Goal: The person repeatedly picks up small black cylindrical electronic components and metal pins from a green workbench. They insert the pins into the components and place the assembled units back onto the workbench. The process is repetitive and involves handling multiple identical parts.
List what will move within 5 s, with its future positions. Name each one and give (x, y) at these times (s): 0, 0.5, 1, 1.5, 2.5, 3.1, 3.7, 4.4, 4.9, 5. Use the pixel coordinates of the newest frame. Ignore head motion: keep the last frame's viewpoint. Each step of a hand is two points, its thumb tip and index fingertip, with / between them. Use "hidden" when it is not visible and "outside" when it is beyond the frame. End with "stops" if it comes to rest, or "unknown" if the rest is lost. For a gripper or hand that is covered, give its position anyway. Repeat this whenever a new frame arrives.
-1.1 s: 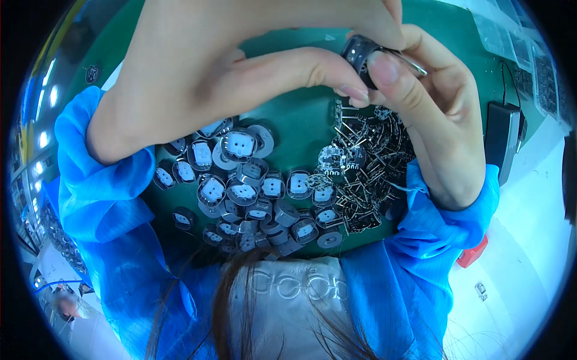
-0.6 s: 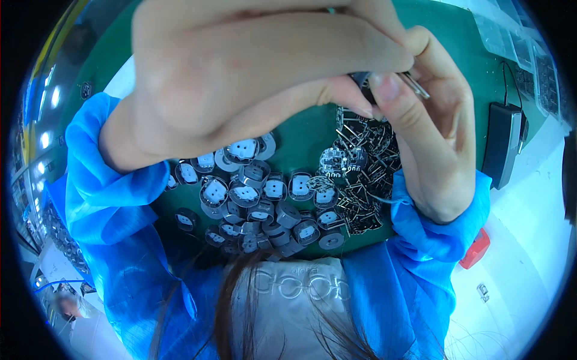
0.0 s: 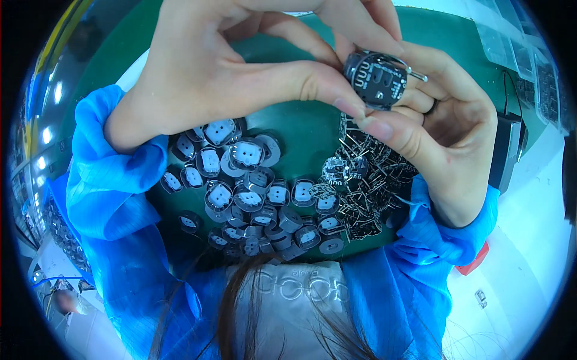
round dark grey plastic housing: (371, 79) (401, 51) (360, 72) (371, 69) hidden (342, 73) (365, 76) (359, 79) (354, 61) (353, 62)
small black circuit board with metal pins: (380, 81) (396, 48) (355, 67) (352, 55) (339, 60) (360, 76) (372, 80) (367, 83) (361, 70) (360, 71)
left hand: (331, 97)/(363, 51) (369, 98)/(399, 26) (354, 114)/(362, 54) (338, 104)/(360, 37) (326, 83)/(340, 45) (325, 97)/(348, 64) (340, 107)/(365, 61) (329, 120)/(355, 65) (334, 90)/(364, 53) (337, 92)/(369, 49)
right hand: (364, 132)/(368, 39) (385, 83)/(427, 25) (363, 97)/(368, 44) (355, 94)/(382, 34) (343, 90)/(361, 26) (375, 71)/(378, 37) (399, 75)/(419, 51) (385, 74)/(397, 49) (358, 77)/(352, 32) (362, 71)/(352, 29)

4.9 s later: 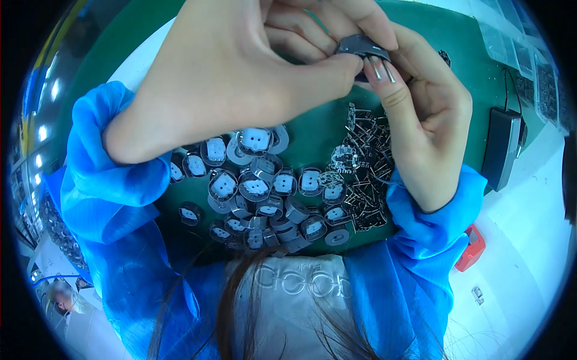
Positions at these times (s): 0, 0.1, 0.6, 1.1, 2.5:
round dark grey plastic housing: (361, 50) (360, 51) (371, 44) (330, 41) (89, 65)
small black circuit board with metal pins: (368, 59) (367, 60) (380, 51) (337, 43) (89, 65)
bunch of round grey plastic housings: (238, 157) (238, 157) (238, 157) (238, 157) (308, 133)
left hand: (345, 76)/(374, 41) (349, 77)/(380, 37) (348, 76)/(382, 21) (309, 66)/(324, 11) (263, 165)/(366, 40)
right hand: (366, 65)/(361, 21) (370, 59)/(361, 19) (389, 49)/(379, 20) (360, 43)/(363, 7) (458, 21)/(459, 26)

